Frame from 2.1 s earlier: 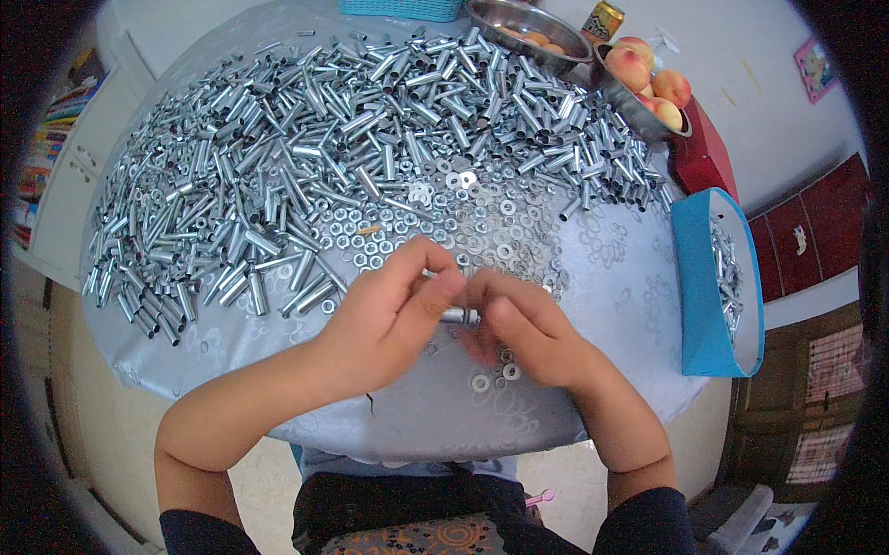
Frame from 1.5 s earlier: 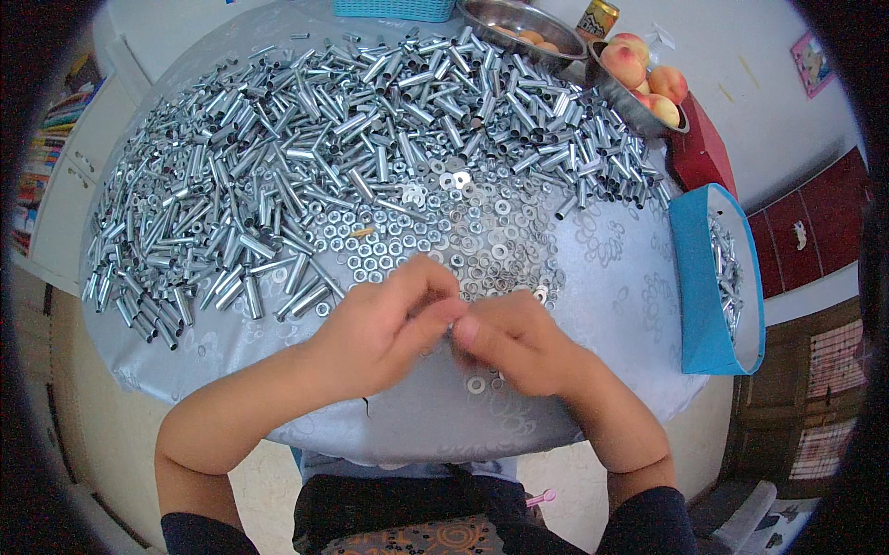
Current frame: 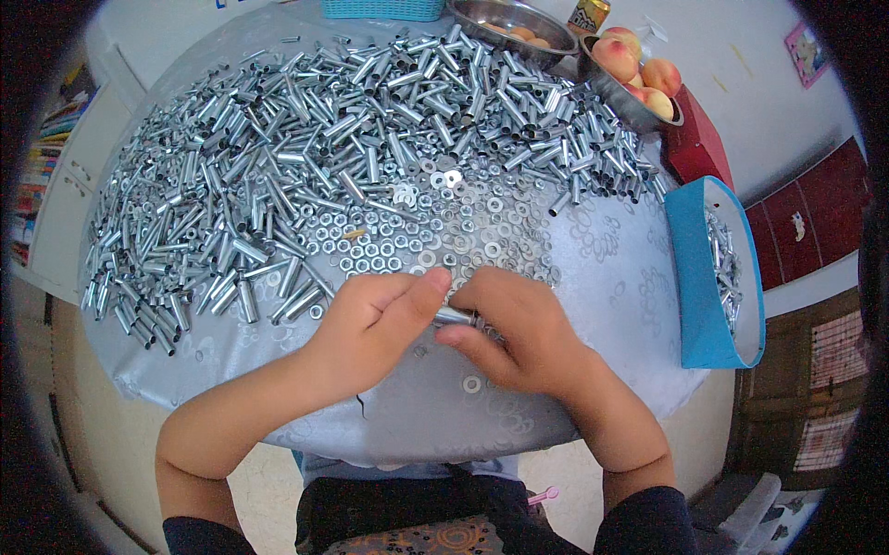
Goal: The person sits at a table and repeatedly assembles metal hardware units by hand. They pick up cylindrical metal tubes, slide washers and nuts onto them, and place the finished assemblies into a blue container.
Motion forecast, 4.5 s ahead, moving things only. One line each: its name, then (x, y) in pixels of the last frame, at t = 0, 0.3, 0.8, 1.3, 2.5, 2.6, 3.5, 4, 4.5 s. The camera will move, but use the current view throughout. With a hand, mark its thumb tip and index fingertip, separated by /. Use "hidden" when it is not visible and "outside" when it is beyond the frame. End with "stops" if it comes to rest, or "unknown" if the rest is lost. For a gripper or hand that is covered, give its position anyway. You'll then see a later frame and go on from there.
assembled sleeve anchor bolt: (453, 318) (452, 316) (449, 327) (419, 362) hidden hidden hidden hidden hidden
threaded metal bolt: hidden hidden hidden hidden (360, 334) (368, 336) hidden hidden (425, 257)
left hand: (439, 309)/(419, 325) (438, 303)/(412, 322) (437, 305)/(416, 334) (429, 391)/(392, 348) (352, 357)/(353, 326) (353, 341)/(356, 323) (396, 258)/(392, 260) (402, 253)/(401, 259) (406, 261)/(408, 272)
right hand: (444, 327)/(456, 321) (448, 334)/(458, 309) (439, 353)/(466, 324) (454, 338)/(466, 389) (440, 361)/(435, 340) (455, 334)/(454, 310) (482, 307)/(485, 241) (501, 297)/(498, 261) (497, 272)/(489, 259)

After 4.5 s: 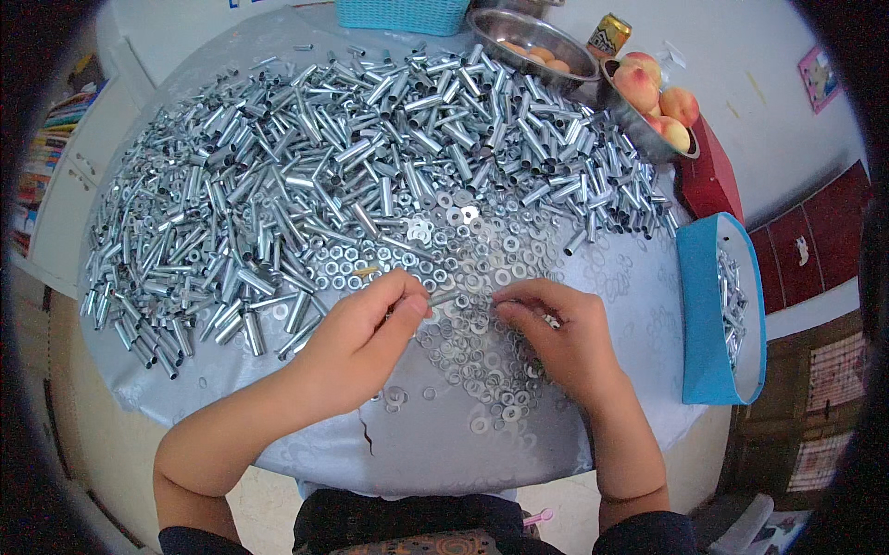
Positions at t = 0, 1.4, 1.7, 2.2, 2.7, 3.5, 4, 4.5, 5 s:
threaded metal bolt: (439, 300) (454, 321) (440, 316) (410, 319) (375, 323) (293, 320) hidden hidden hidden
metal sleeve tube: hidden hidden hidden hidden hidden hidden hidden (331, 326) (370, 371)
left hand: (419, 305)/(420, 313) (437, 320)/(449, 320) (427, 311)/(441, 311) (431, 328)/(446, 315) (431, 323)/(433, 298) (319, 333)/(307, 311) (323, 348)/(308, 331) (323, 342)/(305, 329) (387, 327)/(366, 323)
right hand: (510, 315)/(503, 301) (491, 327)/(478, 315) (488, 332)/(477, 317) (521, 296)/(502, 290) (514, 299)/(482, 299) (523, 306)/(497, 312) (509, 320)/(488, 331) (484, 357)/(461, 363) (454, 363)/(452, 344)

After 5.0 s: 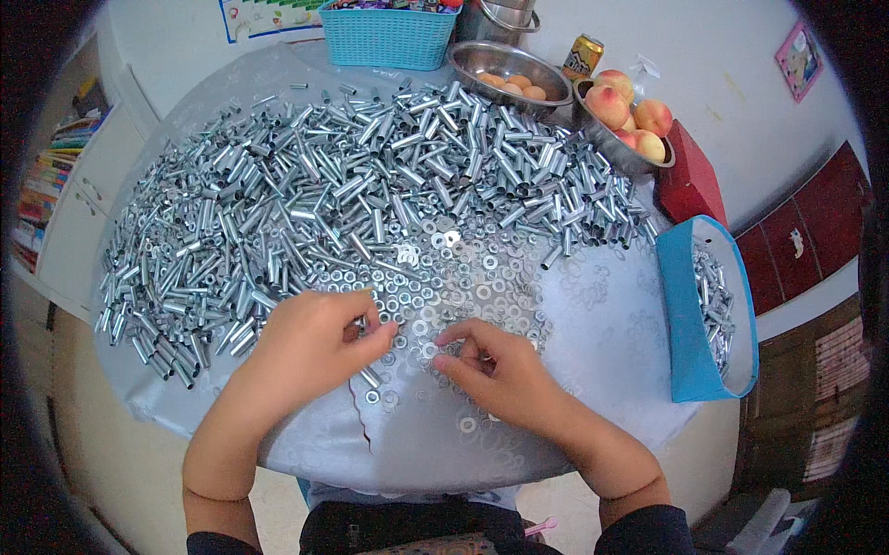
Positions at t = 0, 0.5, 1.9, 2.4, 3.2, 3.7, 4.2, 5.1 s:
threaded metal bolt: hidden hidden (404, 307) (426, 322) (427, 339) (407, 315) (390, 288) (461, 326)
metal sleeve tube: (368, 376) (373, 371) (443, 340) (449, 334) (449, 339) (433, 318) (419, 290) (437, 321)
flat metal washer: hidden hidden hidden hidden hidden hidden (439, 351) (463, 327)
left hand: (382, 337)/(363, 335) (356, 372)/(369, 354) (376, 284)/(389, 276) (420, 327)/(443, 295) (430, 353)/(439, 326) (413, 327)/(419, 305) (398, 297)/(405, 279) (416, 319)/(429, 308)
right hand: (442, 369)/(440, 353) (434, 384)/(432, 358) (448, 365)/(434, 353) (452, 357)/(441, 337) (529, 279)/(455, 292) (466, 330)/(459, 314) (443, 364)/(441, 342) (467, 337)/(478, 322)

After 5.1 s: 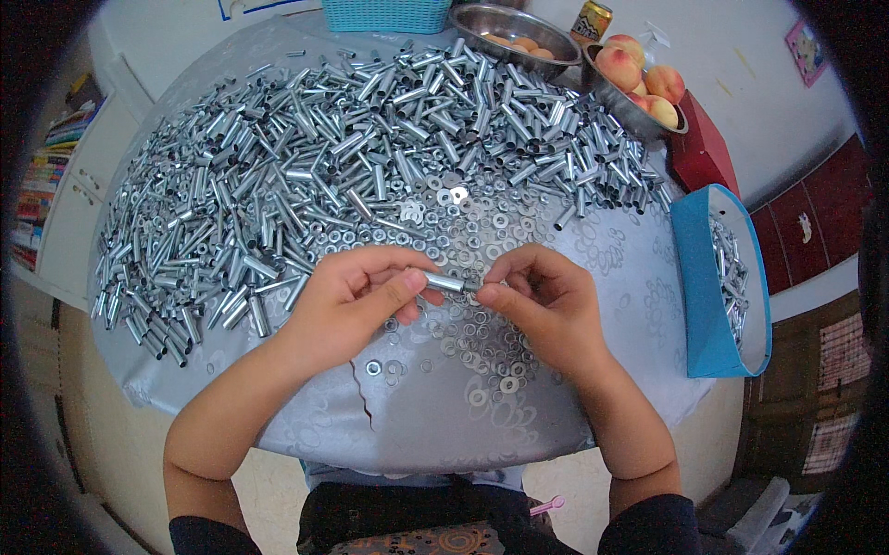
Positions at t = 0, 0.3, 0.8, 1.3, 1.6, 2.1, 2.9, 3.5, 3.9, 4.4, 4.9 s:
threaded metal bolt: (469, 287) (475, 298) (483, 317) (483, 295) (481, 301) (482, 298) (479, 307) (470, 276) (473, 289) (474, 289) (477, 296)
metal sleeve tube: (443, 282) (445, 289) (459, 309) (452, 289) (452, 294) (452, 289) (456, 305) (441, 275) (446, 288) (446, 285) (450, 293)
flat metal washer: (472, 289) (470, 293) (479, 315) (477, 293) (477, 299) (474, 295) (472, 307) (460, 275) (465, 288) (465, 287) (470, 294)
thin spring washer: hidden hidden hidden hidden hidden hidden hidden hidden (495, 277) (475, 289) (476, 296)
left hand: (420, 280)/(435, 269) (424, 285)/(439, 278) (430, 293)/(451, 290) (428, 289)/(443, 279) (432, 299)/(442, 283) (432, 292)/(443, 276) (428, 289)/(452, 308) (412, 263)/(435, 284) (421, 276)/(439, 291) (421, 274)/(439, 290) (424, 284)/(443, 293)
right hand: (477, 300)/(488, 284) (474, 298)/(486, 289) (481, 297)/(468, 311) (564, 216)/(469, 248) (554, 223)/(457, 248) (504, 311)/(479, 227) (454, 375)/(479, 240) (488, 342)/(483, 327) (502, 288)/(505, 273) (490, 305)/(497, 289) (482, 311)/(497, 293)

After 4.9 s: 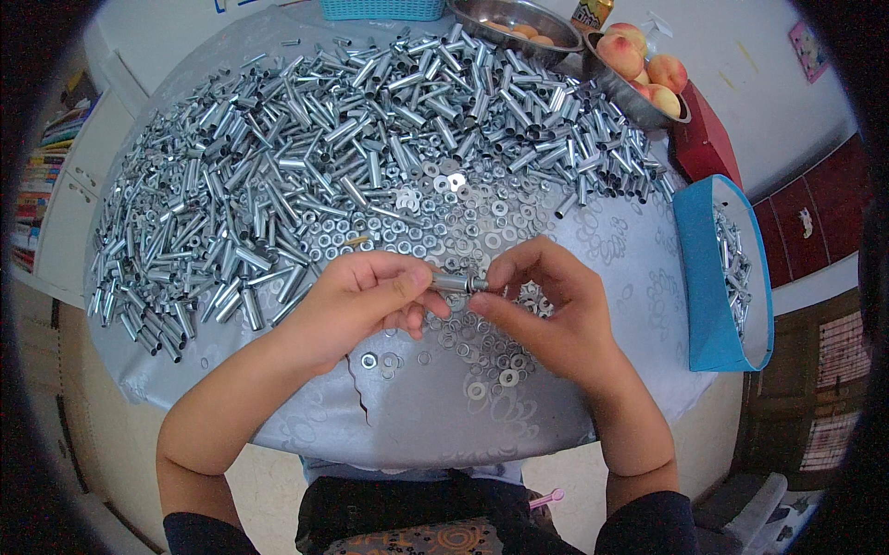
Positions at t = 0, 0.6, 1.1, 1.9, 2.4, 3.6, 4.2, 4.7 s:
threaded metal bolt: (475, 286) (462, 315) (467, 281) (433, 219) (447, 227) (423, 212) (437, 227) (468, 263)
metal sleeve tube: (447, 283) (429, 303) (439, 291) (412, 237) (422, 242) (403, 229) (416, 239) (439, 269)
flat metal washer: (468, 284) (452, 311) (458, 285) (427, 224) (441, 231) (419, 217) (432, 230) (458, 265)
thin spring washer: (474, 286) (457, 313) hidden hidden hidden hidden hidden hidden
metal hex nut: hidden hidden hidden hidden hidden hidden (480, 293) (496, 271)
left hand: (420, 274)/(440, 283) (408, 255)/(412, 325) (410, 263)/(409, 340) (378, 219)/(401, 295) (393, 223)/(411, 294) (373, 209)/(391, 283) (388, 223)/(397, 295) (413, 261)/(405, 321)
right hand: (480, 302)/(496, 284) (458, 333)/(472, 306) (504, 304)/(502, 271) (439, 339)/(438, 246) (464, 302)/(458, 284) (542, 233)/(550, 206) (493, 306)/(491, 284) (501, 291)/(508, 256)

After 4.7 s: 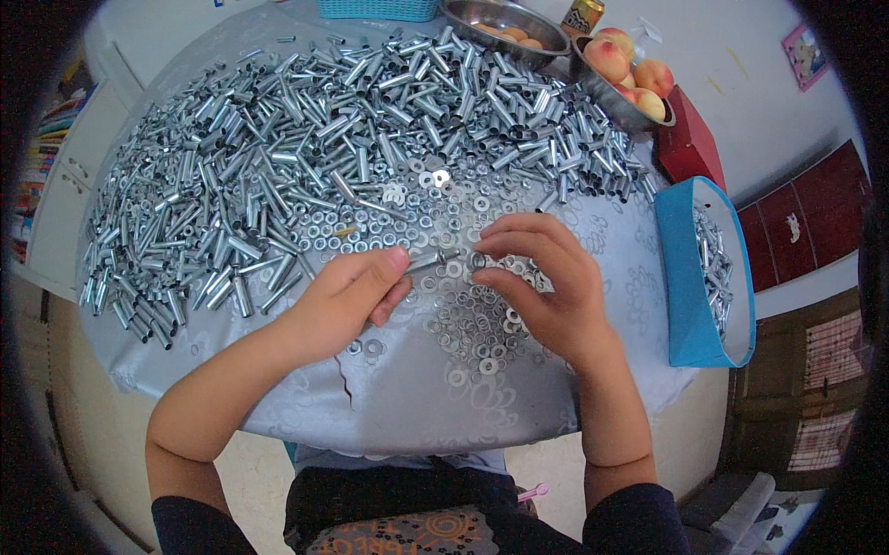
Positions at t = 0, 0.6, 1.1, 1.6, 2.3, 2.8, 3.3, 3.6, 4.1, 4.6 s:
threaded metal bolt: (451, 254) (463, 287) hidden hidden hidden hidden hidden hidden hidden hidden
metal sleeve tube: (424, 259) (433, 286) (432, 271) (426, 268) (437, 277) (435, 275) (439, 290) (439, 286) (444, 294) (435, 287)
flat metal washer: (442, 255) (458, 287) (450, 270) (444, 267) (456, 275) (455, 274) hidden hidden hidden hidden
metal hex nut: (478, 261) (473, 284) (464, 268) (462, 264) (468, 274) (463, 274) (462, 292) (464, 286) (469, 295) (460, 288)
left hand: (400, 251)/(391, 309) (421, 297)/(409, 293) (416, 278)/(398, 294) (408, 270)/(396, 293) (418, 285)/(399, 294) (416, 285)/(402, 292) (426, 299)/(407, 301) (427, 299)/(408, 301) (428, 301)/(408, 307) (415, 298)/(396, 309)
right hand: (482, 281)/(489, 247) (474, 288)/(478, 278) (476, 280)/(473, 266) (472, 284)/(477, 261) (464, 289)/(463, 263) (461, 296)/(458, 261) (466, 297)/(465, 294) (468, 292)/(471, 294) (469, 290)/(472, 293) (456, 315)/(452, 284)

